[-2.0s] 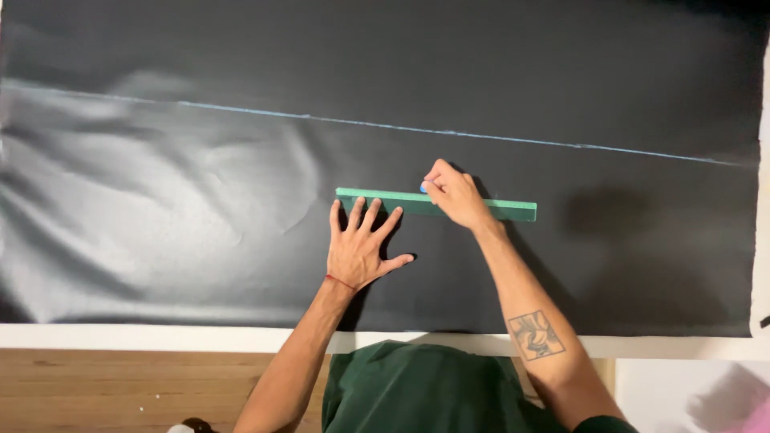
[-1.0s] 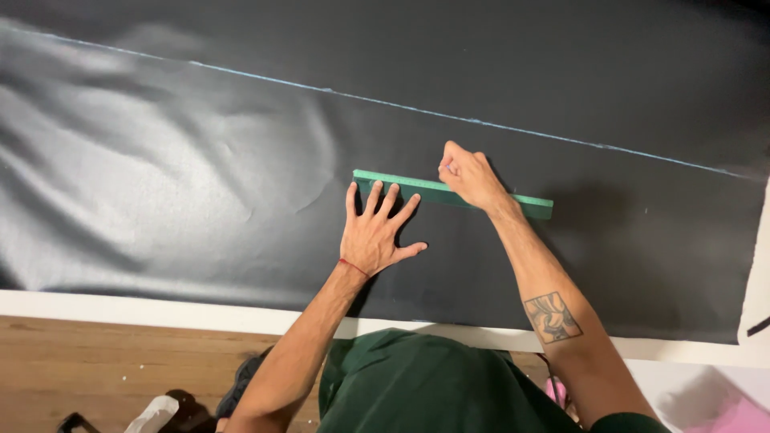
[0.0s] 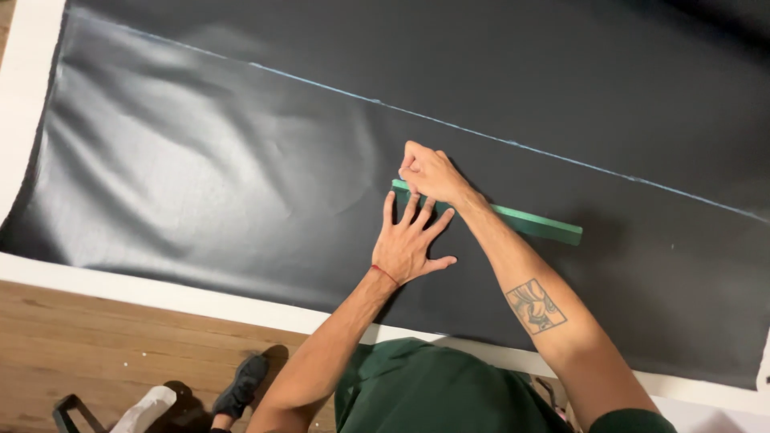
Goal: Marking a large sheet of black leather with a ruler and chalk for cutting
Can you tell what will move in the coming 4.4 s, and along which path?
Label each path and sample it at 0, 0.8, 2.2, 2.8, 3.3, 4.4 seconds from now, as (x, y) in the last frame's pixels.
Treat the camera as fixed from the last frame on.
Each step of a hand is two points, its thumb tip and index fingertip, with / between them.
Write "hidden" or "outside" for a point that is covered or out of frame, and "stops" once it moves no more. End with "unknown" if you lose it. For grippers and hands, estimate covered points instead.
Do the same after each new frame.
green transparent straight ruler: (486, 213) (485, 214) (354, 203) (326, 179) (332, 176) (330, 173)
blue tailor's chalk: (454, 167) (401, 171) (444, 244) (411, 230) (415, 229) (415, 220)
left hand: (456, 261)/(451, 212) (457, 258)/(452, 211) (317, 248)/(309, 203) (282, 224)/(280, 177) (288, 224)/(282, 175) (288, 220)/(282, 172)
right hand: (399, 175)/(403, 170) (393, 180)/(399, 173) (439, 245)/(442, 242) (408, 229)/(412, 229) (412, 229)/(414, 228) (413, 222)/(417, 222)

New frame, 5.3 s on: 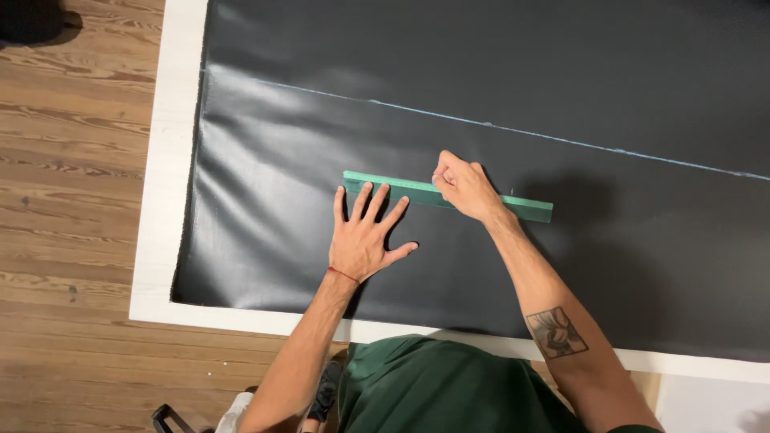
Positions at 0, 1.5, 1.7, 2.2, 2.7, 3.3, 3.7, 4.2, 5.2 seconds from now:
green transparent straight ruler: (446, 196) (445, 198) (443, 199) (439, 199) (438, 200) (445, 197) (442, 202) (350, 193) (358, 185)
blue tailor's chalk: hidden (396, 154) (358, 162) hidden hidden (425, 154) (498, 226) (405, 225) (409, 222)
left hand: (417, 243)/(408, 199) (415, 243)/(405, 201) (414, 245)/(403, 201) (412, 246)/(400, 202) (411, 245)/(400, 201) (414, 244)/(404, 199) (408, 246)/(400, 204) (305, 242)/(300, 194) (308, 240)/(300, 188)
right hand: (434, 183)/(437, 180) (399, 163)/(396, 145) (354, 169)/(353, 161) (339, 168)/(343, 160) (339, 170)/(344, 165) (429, 150)/(431, 138) (500, 225)/(495, 215) (401, 221)/(404, 217) (409, 221)/(409, 220)

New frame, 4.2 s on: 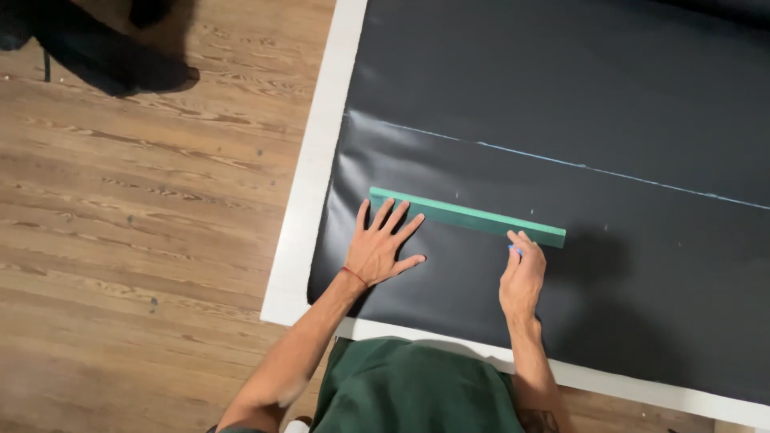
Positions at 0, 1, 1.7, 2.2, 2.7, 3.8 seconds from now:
blue tailor's chalk: (515, 250) (518, 248) (489, 212) (389, 178) (394, 172) (477, 210)
right hand: (512, 246)/(513, 243) (518, 246)/(517, 246) (491, 212)/(497, 205) (388, 178)/(391, 173) (387, 175)/(393, 169) (478, 209)/(478, 210)

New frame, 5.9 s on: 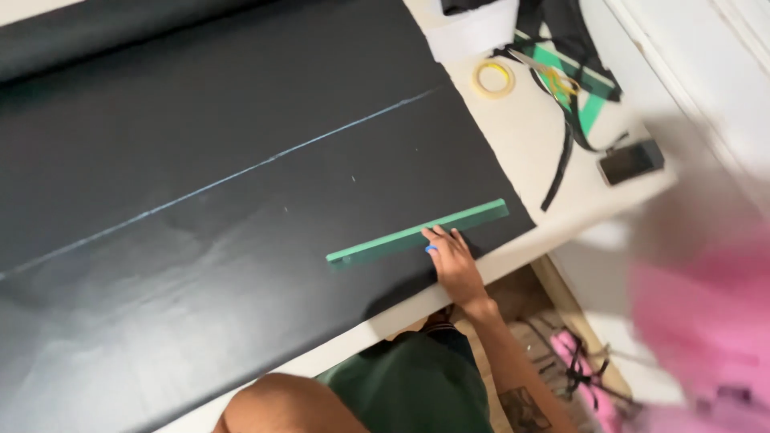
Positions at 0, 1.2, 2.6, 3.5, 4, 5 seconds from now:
green transparent straight ruler: (417, 235) (472, 223) stops
blue tailor's chalk: (431, 249) (525, 228) (518, 206) (457, 218) (452, 216) (421, 221)
right hand: (428, 250)/(426, 242) (525, 228)/(522, 226) (522, 209)/(517, 205) (459, 221)/(458, 218) (454, 219)/(455, 215) (421, 223)/(418, 218)

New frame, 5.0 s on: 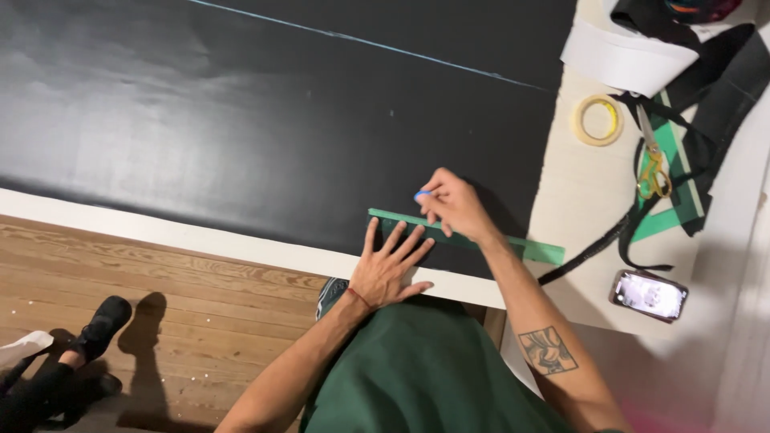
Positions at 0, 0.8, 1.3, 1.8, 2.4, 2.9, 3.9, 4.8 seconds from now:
green transparent straight ruler: (466, 237) (452, 232) (450, 235) (454, 234) (465, 239) (448, 239) (312, 211) (309, 204)
blue tailor's chalk: (422, 195) (381, 201) (377, 195) (376, 194) (549, 222) (532, 239) (368, 255) (368, 249)
left hand: (431, 282)/(433, 240) (423, 282)/(426, 236) (424, 281)/(426, 235) (424, 283)/(428, 236) (430, 288)/(432, 242) (412, 285)/(414, 243) (276, 252)/(275, 212) (276, 248)/(273, 206)
right hand: (421, 197)/(422, 190) (376, 205)/(379, 200) (374, 202)/(378, 197) (378, 190)/(378, 186) (560, 217)/(554, 217) (538, 238)/(534, 233) (364, 251)/(369, 248) (365, 246)/(370, 242)

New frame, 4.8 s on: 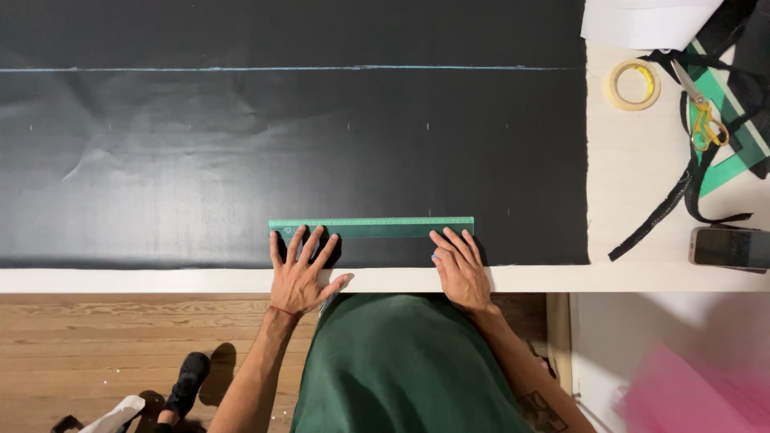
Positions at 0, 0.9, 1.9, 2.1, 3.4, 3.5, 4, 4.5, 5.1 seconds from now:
green transparent straight ruler: (372, 227) (369, 227) (352, 223) (350, 224) (355, 225) (356, 226) (357, 226) (357, 226) (344, 232)
blue tailor's chalk: (436, 259) (377, 213) (355, 208) (353, 205) (275, 209) (276, 210) (277, 210) (275, 205) (337, 201)
left hand: (349, 275)/(340, 236) (346, 274)/(336, 234) (338, 270)/(328, 231) (337, 270)/(327, 231) (317, 296)/(321, 238) (314, 296)/(321, 239) (313, 279)/(322, 237) (312, 274)/(324, 238) (301, 298)/(305, 242)
right hand: (433, 256)/(435, 251) (380, 218)/(376, 206) (353, 214)/(353, 207) (353, 212)/(352, 205) (274, 214)/(274, 205) (276, 214)/(276, 206) (276, 213)/(276, 204) (274, 210)/(274, 203) (334, 202)/(340, 197)

